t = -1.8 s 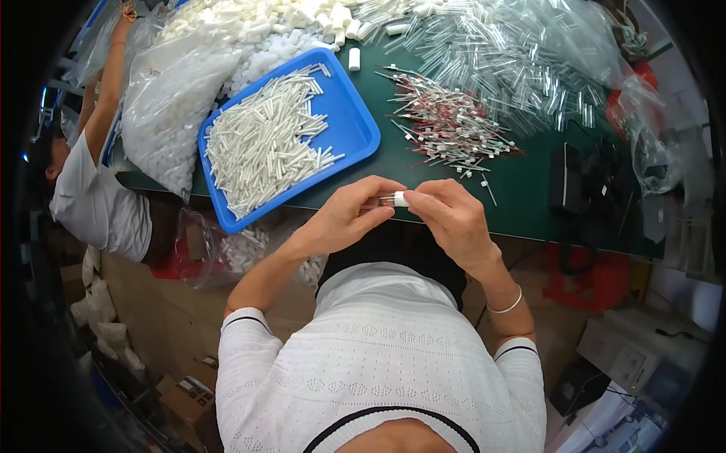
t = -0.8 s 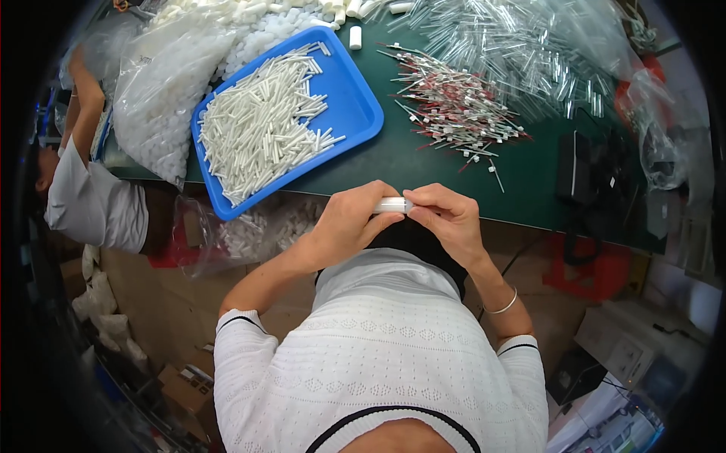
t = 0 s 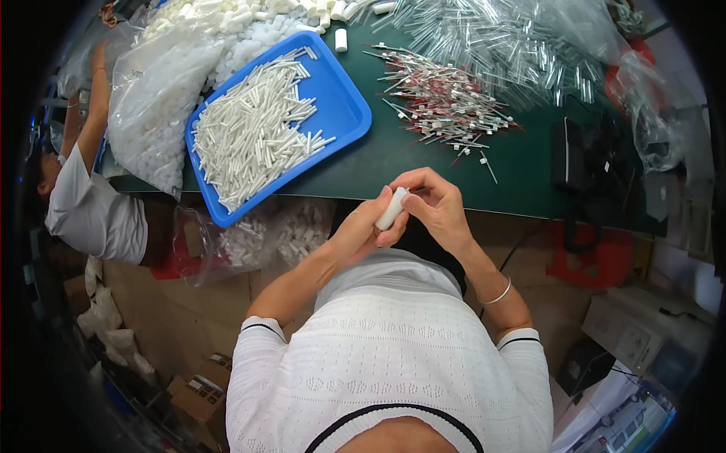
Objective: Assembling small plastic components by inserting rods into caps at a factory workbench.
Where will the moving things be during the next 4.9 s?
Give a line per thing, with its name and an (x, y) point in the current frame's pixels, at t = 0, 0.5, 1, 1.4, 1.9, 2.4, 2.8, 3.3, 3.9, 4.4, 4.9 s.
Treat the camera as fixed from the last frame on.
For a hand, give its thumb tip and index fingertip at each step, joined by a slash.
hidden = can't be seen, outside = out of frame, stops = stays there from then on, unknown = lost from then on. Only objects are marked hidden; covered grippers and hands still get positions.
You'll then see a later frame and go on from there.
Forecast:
thin rod with red wire and white plug: (484, 162) (484, 162) (484, 157) (497, 186) (497, 195) (429, 162) (395, 160) (392, 177) stops
round translucent cap: hidden hidden hidden hidden hidden hidden (354, 123) (362, 153) (363, 161) (363, 164) (363, 167)
left hand: (384, 186)/(394, 228) (390, 193)/(408, 226) (315, 236)/(320, 228) (295, 146)/(299, 147) (298, 26)/(297, 24) (300, 24)/(298, 25) (337, 118)/(354, 104) (347, 153)/(364, 140) (348, 158)/(368, 146) (347, 160)/(368, 151) (349, 165)/(369, 153)
right hand: (398, 206)/(401, 187) (400, 233)/(409, 197) (480, 173)/(486, 159) (498, 201)/(500, 189) (498, 201)/(499, 194) (436, 163)/(428, 165) (401, 165)/(405, 168) (398, 178)/(402, 184) (396, 182)/(402, 195) stops

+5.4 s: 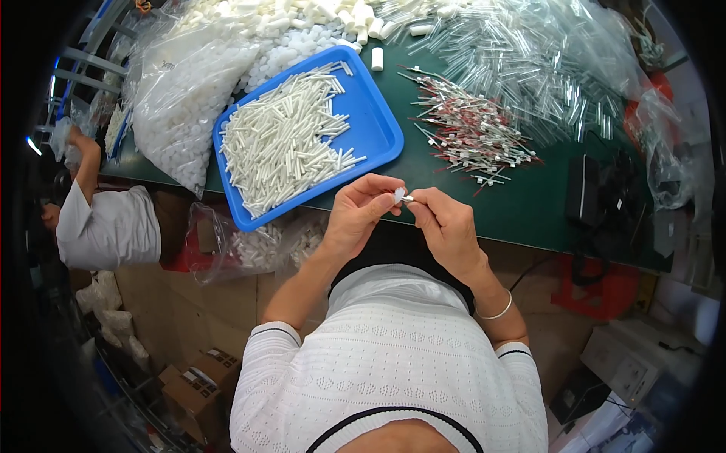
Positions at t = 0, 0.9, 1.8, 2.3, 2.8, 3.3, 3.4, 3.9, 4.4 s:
thin rod with red wire and white plug: (408, 199) (408, 219) (431, 148) (428, 155) (411, 161) (449, 157) (473, 159) (441, 164) hidden
round translucent cap: (399, 196) (407, 210) (443, 144) (439, 152) (418, 162) (458, 156) (482, 158) (450, 165) (436, 168)
thin white sleeve: hidden hidden (379, 145) (390, 163) (403, 162) (432, 149) (456, 152) (425, 160) (410, 174)
white cotton roll: (377, 59) (377, 59) (377, 59) (377, 59) (377, 59) (384, 60) (397, 66) (423, 171) (413, 166)
left hand: (391, 201)/(400, 185) (402, 215)/(403, 199) (377, 151)/(379, 141) (388, 171)/(391, 161) (394, 170)/(398, 161) (383, 65)/(369, 61) (393, 78)/(382, 72) (409, 180)/(411, 164) (403, 181)/(406, 162)
right hand: (410, 207)/(413, 203) (409, 208)/(397, 202) (451, 147)/(438, 130) (448, 155)/(438, 138) (417, 160)/(416, 162) (458, 165)/(456, 142) (479, 164)/(476, 144) (460, 166)/(444, 153) (432, 178)/(430, 162)

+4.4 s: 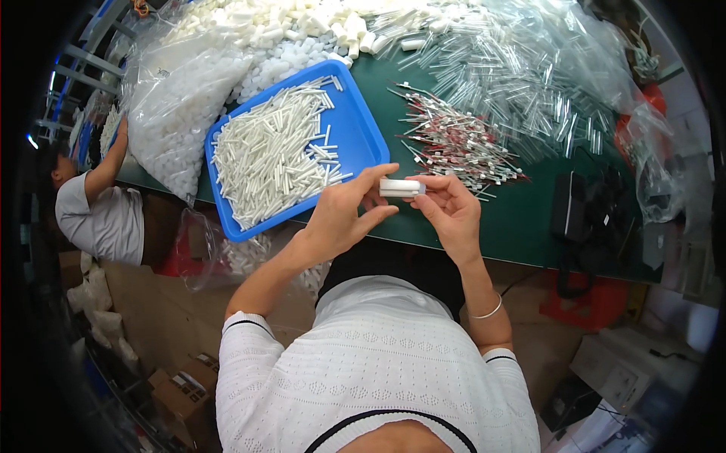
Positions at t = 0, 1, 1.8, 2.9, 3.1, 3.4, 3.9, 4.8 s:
round translucent cap: (422, 188) hidden (431, 217) (405, 246) (407, 245) (372, 251) hidden hidden
white cotton roll: (399, 187) (441, 177) (412, 219) (390, 248) (399, 253) (362, 256) hidden hidden
clear plastic tube: hidden hidden (392, 219) (387, 246) (398, 252) (361, 256) hidden hidden
thin rod with red wire and white plug: hidden hidden hidden hidden hidden hidden (461, 201) (428, 217)
left hand: (389, 200)/(392, 182) (394, 60)/(392, 54) (396, 230)/(403, 220) (401, 253)/(394, 244) (398, 248)/(401, 262) (362, 253)/(376, 254) (384, 243)/(390, 233) (348, 53)/(336, 53)
right hand: (418, 199)/(416, 182) (442, 188)/(444, 170) (422, 234)/(430, 208) (407, 251)/(402, 240) (408, 253)/(402, 242) (444, 225)/(442, 215) (466, 206)/(468, 202) (430, 215)/(422, 210)

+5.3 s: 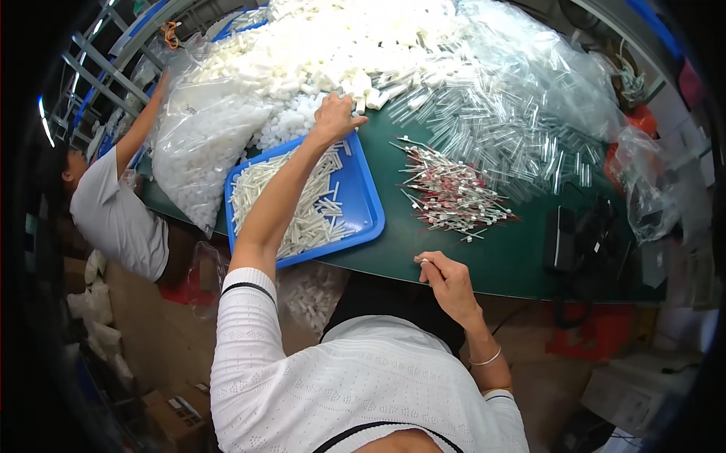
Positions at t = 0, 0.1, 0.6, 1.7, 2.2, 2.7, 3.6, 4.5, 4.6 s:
thin rod with red wire and white plug: (423, 260) (421, 262) (412, 240) (413, 254) (412, 256) (403, 254) (394, 268) (396, 232) (396, 232)
round translucent cap: hidden hidden (404, 229) (387, 236) (386, 241) (395, 252) (401, 258) (404, 231) (404, 230)
left hand: (363, 125)/(350, 106) (360, 122)/(348, 110) (393, 224)/(396, 222) (378, 234)/(391, 225) (376, 240)/(391, 229) (389, 256)/(396, 242) (337, 192)/(332, 189) (381, 234)/(383, 227) (381, 234)/(383, 228)
right hand: (425, 262)/(419, 258) (422, 264)/(416, 260) (415, 244)/(405, 248) (413, 257)/(417, 260) (413, 260)/(417, 265) (403, 257)/(403, 254) (402, 259)/(397, 251) (405, 233)/(400, 222) (405, 232)/(400, 224)

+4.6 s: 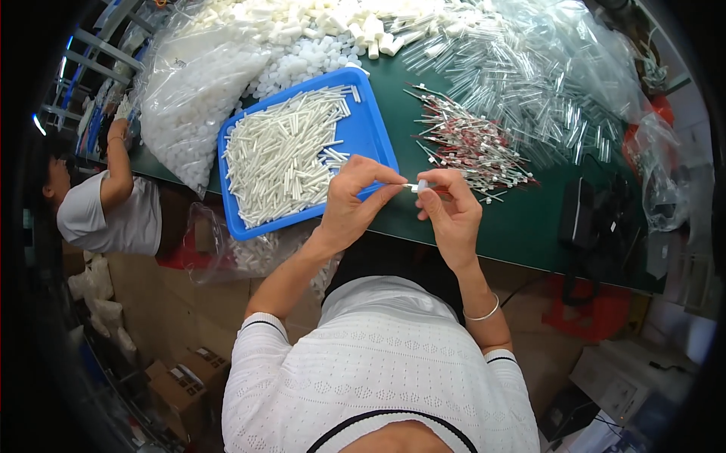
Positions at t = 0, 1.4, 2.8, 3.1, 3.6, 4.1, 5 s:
thin rod with red wire and white plug: (414, 188) (447, 189) hidden hidden hidden hidden hidden
round translucent cap: (423, 187) (454, 192) (443, 206) hidden hidden hidden (427, 246)
thin white sleeve: (405, 185) (433, 181) (419, 204) hidden hidden hidden hidden
white cotton roll: hidden (429, 195) (421, 203) (423, 196) (450, 191) (436, 207) (412, 245)
clear plastic tube: hidden hidden hidden hidden hidden (413, 203) (409, 244)
left hand: (396, 189)/(398, 183) (415, 206)/(421, 190) (410, 212)/(415, 192) (418, 195)/(420, 183) (420, 73)/(410, 64) (419, 214)/(430, 196) (420, 251)/(415, 244)
right hand: (424, 189)/(418, 180) (462, 188)/(444, 181) (440, 208)/(439, 195) (427, 202)/(434, 186) (451, 201)/(456, 183) (443, 217)/(446, 200) (429, 252)/(428, 242)

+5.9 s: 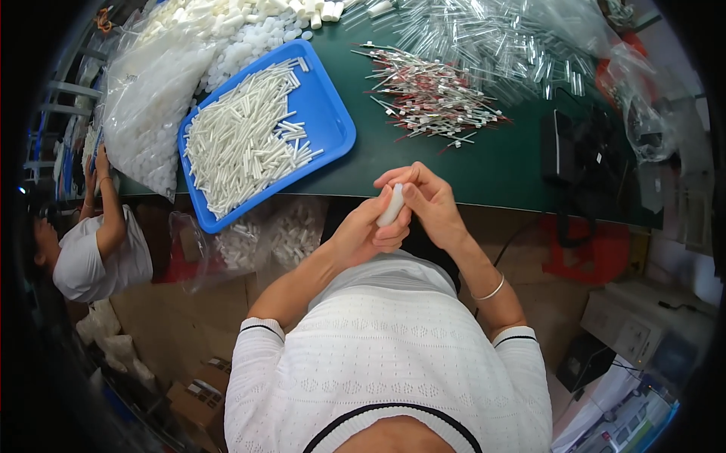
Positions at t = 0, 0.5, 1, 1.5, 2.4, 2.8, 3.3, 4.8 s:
thin rod with red wire and white plug: hidden hidden hidden (449, 156) (411, 166) (410, 172) (398, 170) (389, 132)
round translucent cap: hidden hidden hidden hidden (380, 150) (383, 157) (386, 167) (400, 127)
thin rod with red wire and white plug: hidden hidden (439, 156) (410, 162) (410, 162) (410, 162) (410, 162) hidden
left hand: (382, 185)/(401, 223) (321, 238)/(320, 223) (414, 161)/(421, 154) (322, 55)/(317, 55) (373, 156)/(380, 140) (371, 160)/(380, 145) (379, 171)/(384, 153) (356, 152)/(355, 143)
right hand: (404, 187)/(397, 184) (470, 148)/(471, 144) (451, 167)/(454, 151) (446, 159)/(442, 164) (414, 170)/(415, 175) (412, 176)/(417, 179) (400, 176)/(402, 176) (408, 130)/(396, 114)

